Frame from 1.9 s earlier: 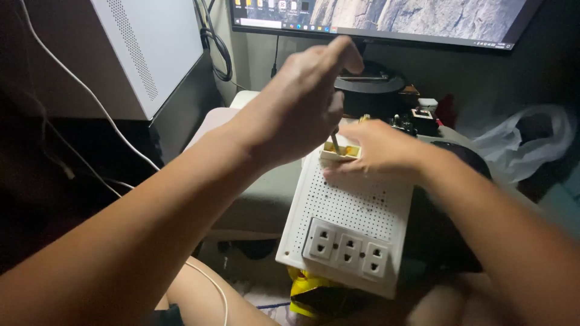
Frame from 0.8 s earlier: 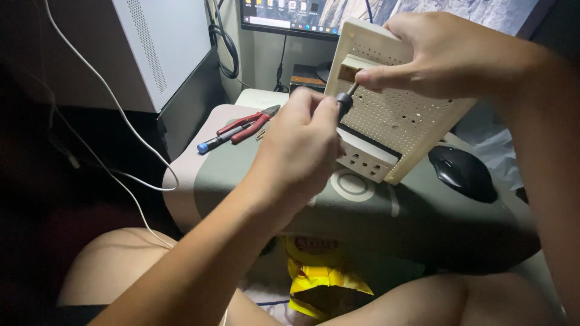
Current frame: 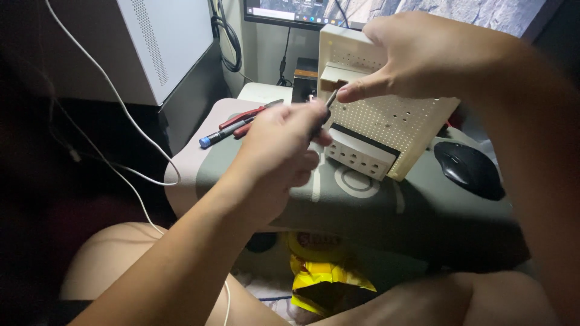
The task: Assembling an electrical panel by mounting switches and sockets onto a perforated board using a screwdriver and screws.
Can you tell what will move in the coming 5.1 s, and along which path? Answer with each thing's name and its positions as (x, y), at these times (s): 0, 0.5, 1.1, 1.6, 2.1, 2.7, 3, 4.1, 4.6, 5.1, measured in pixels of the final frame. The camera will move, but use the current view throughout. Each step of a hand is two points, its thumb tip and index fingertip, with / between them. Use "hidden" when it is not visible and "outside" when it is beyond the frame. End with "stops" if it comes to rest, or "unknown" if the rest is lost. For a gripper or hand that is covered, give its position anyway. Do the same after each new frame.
left hand: (322, 104)/(321, 125) (322, 105)/(324, 100) (325, 106)/(326, 100) (310, 100)/(324, 113) (323, 99)/(322, 114) (317, 96)/(322, 112) (321, 101)/(323, 112) (320, 100)/(324, 113) (328, 99)/(334, 105) (327, 100)/(329, 103)
right hand: (337, 99)/(382, 63) (339, 101)/(379, 58) (340, 102)/(379, 61) (340, 103)/(375, 57) (338, 101)/(374, 60) (332, 84)/(379, 68) (332, 83)/(377, 68) (329, 82)/(381, 78) (330, 80)/(381, 73) (329, 84)/(383, 78)

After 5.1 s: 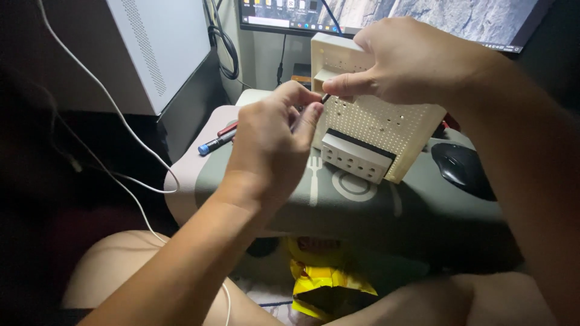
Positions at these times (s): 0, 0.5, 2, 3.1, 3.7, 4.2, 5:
white perforated board with sockets: (373, 110) (373, 109) (375, 109) (373, 109) (374, 108) (374, 110) (397, 104)
left hand: (320, 105)/(323, 108) (325, 114)/(333, 119) (326, 107)/(315, 110) (315, 99)/(318, 115) (322, 99)/(326, 115) (323, 103)/(328, 108) (322, 120)/(322, 124)
right hand: (323, 89)/(376, 82) (323, 91)/(368, 86) (326, 90)/(372, 78) (325, 89)/(370, 78) (327, 90)/(369, 78) (328, 91)/(371, 76) (373, 92)/(390, 69)

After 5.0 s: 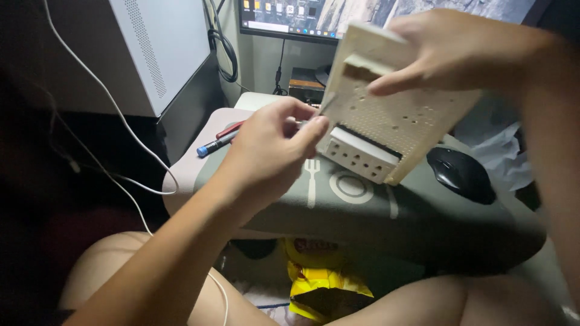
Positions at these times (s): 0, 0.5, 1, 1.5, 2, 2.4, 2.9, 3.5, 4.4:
white perforated board with sockets: (394, 107) (395, 151) (389, 177) (369, 197) (356, 207) (356, 199) (367, 189) stops
black-handled screwdriver: (310, 120) (283, 129) (287, 177) (280, 205) (274, 220) (274, 206) (296, 195) (293, 110) (347, 116)
cream fuse box cover: hidden hidden (295, 126) (295, 126) (295, 126) (295, 126) (295, 126) (300, 125) (355, 132)
left hand: (323, 121)/(323, 125) (311, 125)/(306, 124) (312, 178)/(317, 182) (303, 200)/(307, 203) (295, 213)/(299, 214) (297, 201)/(304, 203) (319, 206)/(305, 199) (288, 121)/(288, 114) (344, 129)/(344, 120)
right hand: (371, 94)/(388, 73) (433, 96)/(405, 105) (403, 139)/(405, 116) (369, 151)/(376, 141) (350, 164)/(356, 151) (386, 181)/(387, 168) (375, 153)/(371, 129) (345, 152)/(343, 128) (346, 143)/(345, 126)

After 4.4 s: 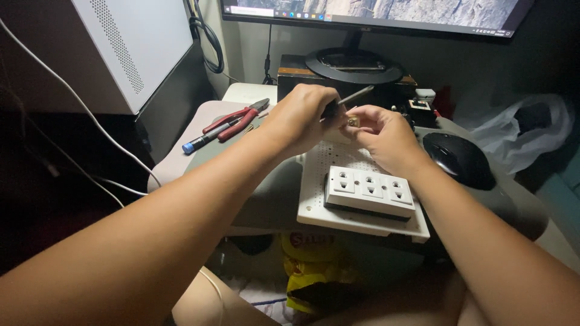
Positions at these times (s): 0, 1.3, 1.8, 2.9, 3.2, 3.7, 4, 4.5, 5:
black-handled screwdriver: (340, 104) (332, 108) (333, 106) (327, 109) (326, 107) (328, 108) (329, 108) (326, 108) (307, 123)
cream fuse box cover: (349, 121) (341, 122) (342, 123) (336, 125) (337, 124) (338, 126) (339, 126) (336, 125) (334, 124)
left hand: (337, 119)/(337, 109) (338, 128)/(337, 120) (343, 130)/(340, 121) (333, 132)/(333, 123) (338, 128)/(336, 121) (337, 133)/(336, 123) (335, 132)/(337, 124) (329, 129)/(329, 124) (315, 141)/(312, 131)

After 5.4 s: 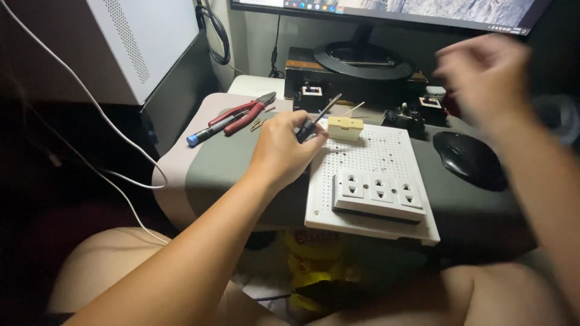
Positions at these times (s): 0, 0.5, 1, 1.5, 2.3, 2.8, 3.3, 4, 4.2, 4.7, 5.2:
black-handled screwdriver: (314, 122) (308, 118) (305, 117) (335, 104) (346, 16) (326, 10) (328, 28) (318, 57) (340, 78) (343, 101) (284, 145)
white and green switch with wires: (435, 91) (436, 92) (453, 93) (498, 90) (352, 65) (333, 47) (335, 52) (328, 68) (343, 87) (371, 112) (378, 108)
left hand: (323, 133)/(321, 136) (320, 126)/(315, 138) (319, 125)/(317, 136) (360, 128)/(356, 90) (371, 76)/(353, 77) (355, 56)/(324, 69) (355, 65)/(326, 75) (348, 83)/(305, 90) (362, 100)/(336, 103) (368, 91)/(343, 95) (302, 133)/(304, 124)
right hand: (451, 59)/(441, 54) (441, 104)/(430, 86) (445, 101)/(456, 90) (510, 81)/(487, 79) (372, 127)/(357, 130) (358, 141)/(358, 140) (343, 151)/(347, 146) (347, 161)/(347, 160) (352, 163)/(358, 130) (362, 126)/(368, 103) (368, 120)/(372, 103)

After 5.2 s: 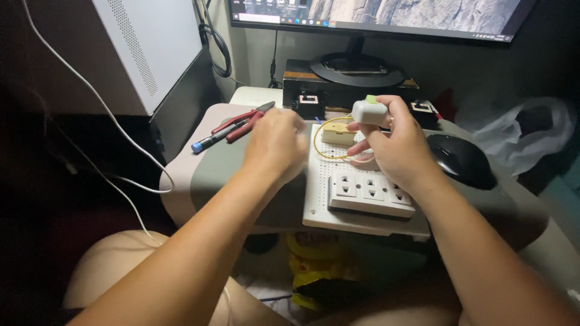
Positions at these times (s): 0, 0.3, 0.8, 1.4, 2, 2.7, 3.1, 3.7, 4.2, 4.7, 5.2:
black-handled screwdriver: (281, 145) (279, 147) (276, 150) (271, 157) stops
white and green switch with wires: (370, 111) (379, 113) (381, 115) (381, 144) (395, 130) (378, 110) (359, 139) (367, 136) (366, 143) (365, 147) (362, 137)
left hand: (300, 136)/(301, 128) (323, 133)/(323, 134) (328, 120)/(329, 113) (339, 135)/(335, 138) (337, 149)/(340, 152) (338, 153)/(337, 155) (333, 152)/(336, 149) (337, 165)/(333, 159) (336, 156)/(324, 143) (332, 150)/(330, 150) (326, 142)/(311, 128)
right hand: (359, 122)/(364, 107) (366, 121)/(367, 108) (376, 124)/(370, 111) (384, 161)/(385, 144) (374, 147)/(406, 130) (355, 143)/(360, 136) (341, 164)/(346, 139) (347, 168)/(360, 124) (354, 174)/(361, 129) (350, 176)/(359, 124) (349, 168)/(359, 127)

